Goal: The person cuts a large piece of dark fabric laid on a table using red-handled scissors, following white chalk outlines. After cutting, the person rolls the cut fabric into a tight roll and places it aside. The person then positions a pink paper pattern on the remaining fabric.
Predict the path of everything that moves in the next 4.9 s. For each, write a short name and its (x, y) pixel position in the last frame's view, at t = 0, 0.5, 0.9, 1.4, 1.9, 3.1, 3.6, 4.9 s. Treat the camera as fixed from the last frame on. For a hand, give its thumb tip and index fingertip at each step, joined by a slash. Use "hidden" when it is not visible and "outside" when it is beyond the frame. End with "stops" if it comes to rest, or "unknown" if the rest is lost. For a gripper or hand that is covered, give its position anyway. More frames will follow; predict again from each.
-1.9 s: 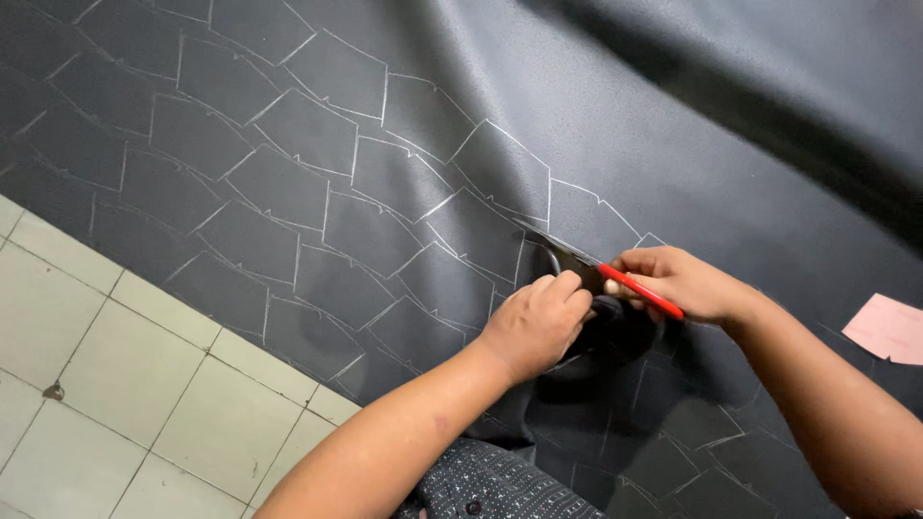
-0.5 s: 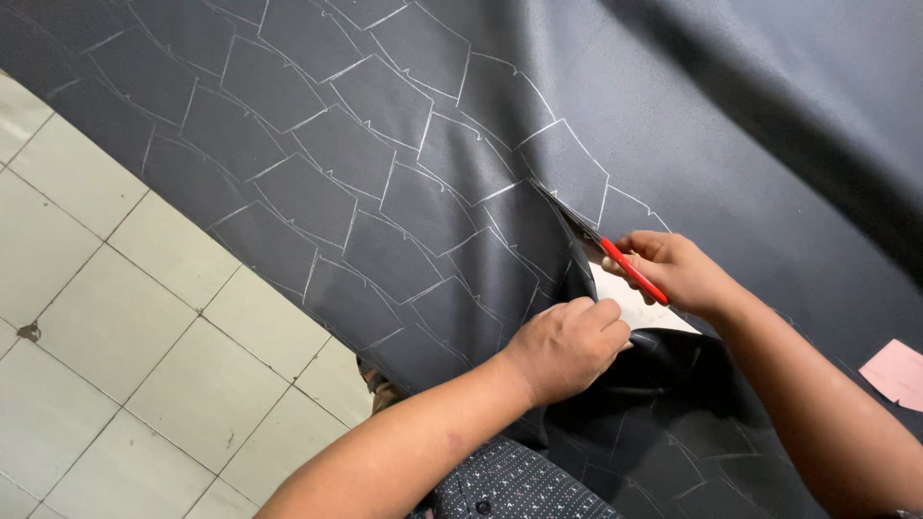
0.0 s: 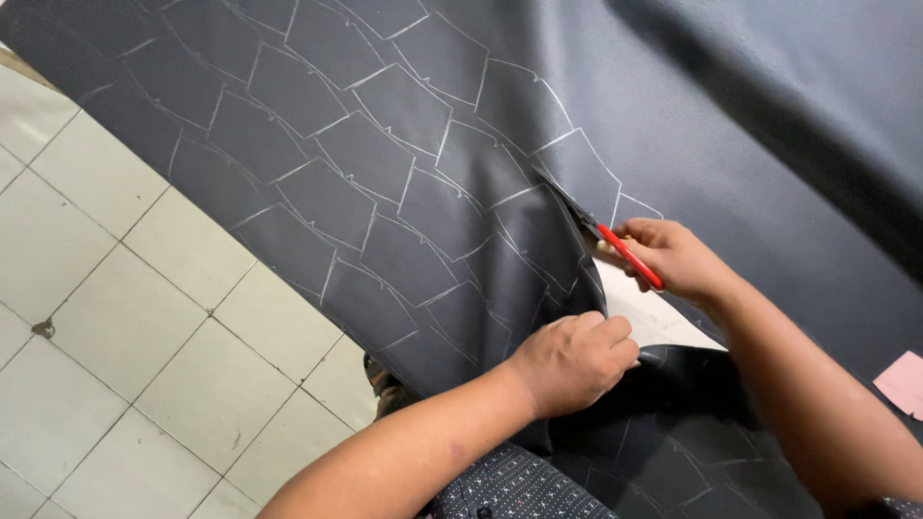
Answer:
red-handled scissors: (603, 232) (581, 204) (559, 181) (542, 160) (538, 155) (515, 171) (522, 169) (458, 116)
chalk-marked dark fabric strip: (447, 288) (440, 284) (440, 280) (440, 266) (416, 246) (359, 168) (355, 172) (339, 164)
left hand: (630, 368)/(617, 361) (618, 372)/(607, 372) (612, 371)/(603, 373) (610, 377)/(605, 378) (556, 268)/(571, 255) (480, 204)/(488, 191) (477, 205)/(482, 193) (465, 209)/(462, 198)
right hand: (603, 244)/(606, 253) (584, 218)/(590, 229) (558, 194)/(565, 204) (536, 167)/(544, 181) (538, 168)/(551, 181) (510, 182)/(517, 202) (521, 178)/(523, 191) (451, 122)/(461, 133)

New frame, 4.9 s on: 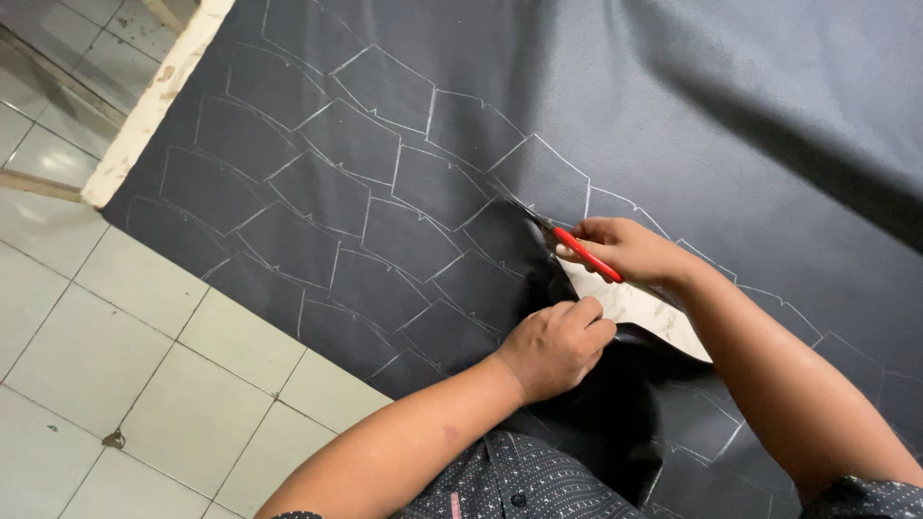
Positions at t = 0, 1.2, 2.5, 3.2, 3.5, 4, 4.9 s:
red-handled scissors: (560, 235) (513, 197) (509, 208) (466, 169) (457, 163) (435, 156) (404, 134)
chalk-marked dark fabric strip: (461, 310) (444, 307) (478, 318) (484, 313) (478, 314) (476, 317) (430, 266)
left hand: (601, 344)/(600, 337) (585, 362)/(612, 339) (476, 250)/(471, 245) (466, 250)/(465, 244) (466, 253)/(459, 249) (462, 259)/(452, 258) (374, 187)/(340, 131)
right hand: (561, 249)/(558, 245) (511, 207)/(519, 215) (517, 228)/(521, 234) (473, 186)/(481, 196) (464, 179)/(469, 190) (441, 173)/(451, 180) (407, 152)/(424, 163)

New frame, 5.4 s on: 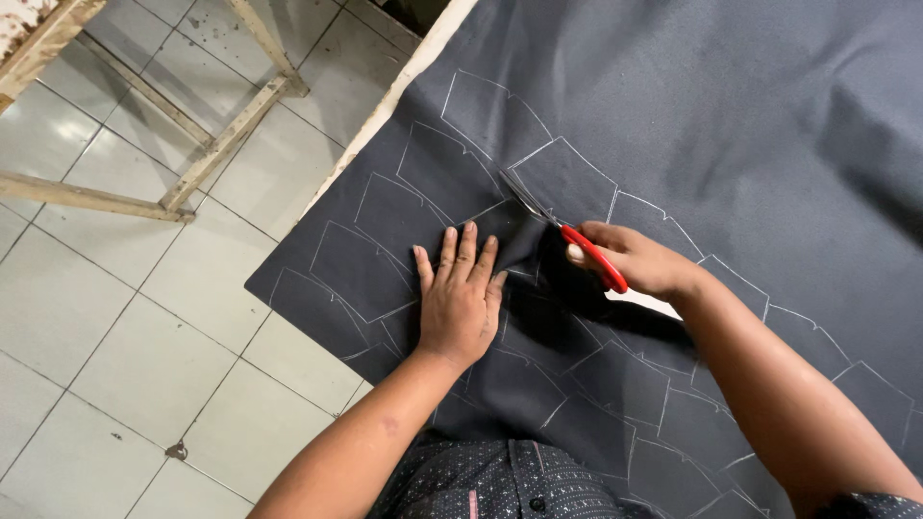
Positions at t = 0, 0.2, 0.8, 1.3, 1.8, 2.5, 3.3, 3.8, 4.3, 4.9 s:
red-handled scissors: (567, 232) (552, 214) (541, 198) (522, 173) (459, 124) (520, 97) stops
chalk-marked dark fabric strip: (577, 375) (574, 365) (573, 353) (575, 344) (562, 336) (564, 342) (688, 434) (710, 299) outside (812, 313)
left hand: (504, 277)/(491, 240) (501, 278)/(490, 241) (499, 281)/(488, 240) (493, 284)/(484, 242) (491, 288)/(483, 242) (394, 229)/(353, 177) (302, 176)/(297, 162) (317, 159)/(316, 153) (557, 305)/(597, 294) (628, 449)/(662, 448)
right hand: (568, 251)/(564, 250) (554, 229)/(552, 218) (543, 216)/(544, 225) (527, 190)/(527, 198) (458, 136)/(473, 151) (569, 165)/(586, 142) (835, 451)/(901, 425) unknown

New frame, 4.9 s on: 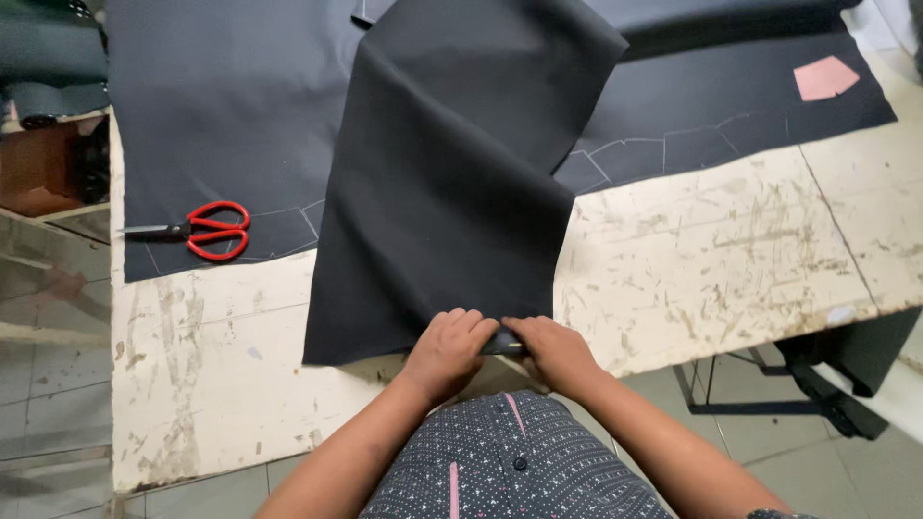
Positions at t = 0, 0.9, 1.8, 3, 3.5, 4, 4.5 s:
chalk-marked dark fabric strip: (454, 180) (458, 219) (461, 196) (460, 125) (474, 216) (472, 208) (476, 195)
left hand: (477, 355)/(490, 332) (390, 363)/(394, 357) (405, 340)/(398, 334) (397, 240)/(401, 236) (394, 380)/(389, 369) (391, 368)/(391, 358) (403, 348)/(419, 333)
right hand: (514, 358)/(506, 327) (554, 387)/(550, 374) (526, 368)/(533, 345) (662, 214)/(661, 203) (550, 419)/(550, 392) (540, 392)/(542, 372) (538, 377)/(540, 345)

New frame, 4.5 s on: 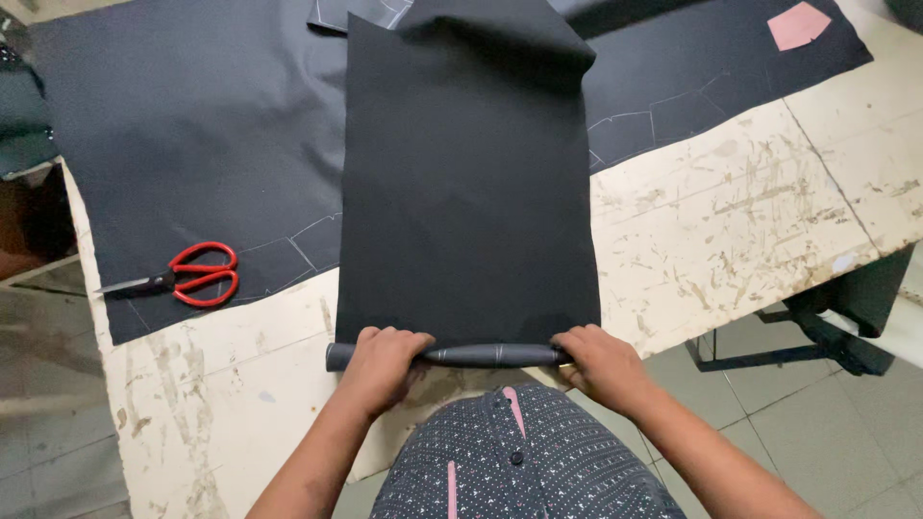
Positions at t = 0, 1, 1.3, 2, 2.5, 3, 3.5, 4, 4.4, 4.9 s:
chalk-marked dark fabric strip: (466, 195) (468, 177) (465, 160) (485, 225) (477, 198) (471, 164) (468, 171) (469, 181) (467, 169) (467, 150)
left hand: (417, 366)/(429, 347) (422, 324)/(440, 306) (415, 314)/(417, 283) (404, 402)/(410, 357) (395, 355)/(385, 337) (380, 331)/(339, 296) (375, 304)/(344, 282) (372, 321)/(357, 311) (350, 300)/(319, 290) (392, 313)/(362, 269)
right hand: (558, 370)/(555, 337) (532, 331)/(529, 309) (527, 302)/(536, 283) (588, 394)/(573, 368) (561, 326)/(567, 308) (537, 289)/(542, 267) (570, 274)/(600, 240) (599, 280)/(608, 267) (532, 279)/(519, 242) (503, 253)/(499, 248)

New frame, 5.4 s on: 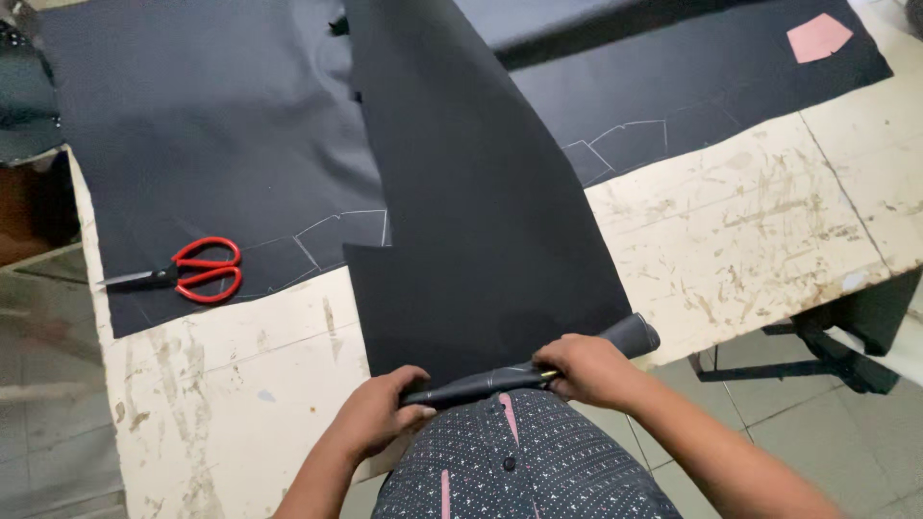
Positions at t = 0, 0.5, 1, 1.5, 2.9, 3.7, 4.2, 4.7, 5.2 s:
chalk-marked dark fabric strip: (476, 259) (480, 237) (473, 211) (467, 219) outside (474, 243) (461, 211) (467, 203) (456, 202)
left hand: (428, 414)/(422, 389) (427, 390)/(423, 353) (420, 333)/(429, 305) (421, 352)/(403, 331) unknown
right hand: (552, 384)/(532, 355) (544, 356)/(533, 324) (547, 319)/(544, 297) (560, 312)/(563, 286) (765, 3)/outside (587, 347)/(581, 330) (538, 315)/(539, 263) (544, 313)/(545, 281) (528, 300)/(528, 261)

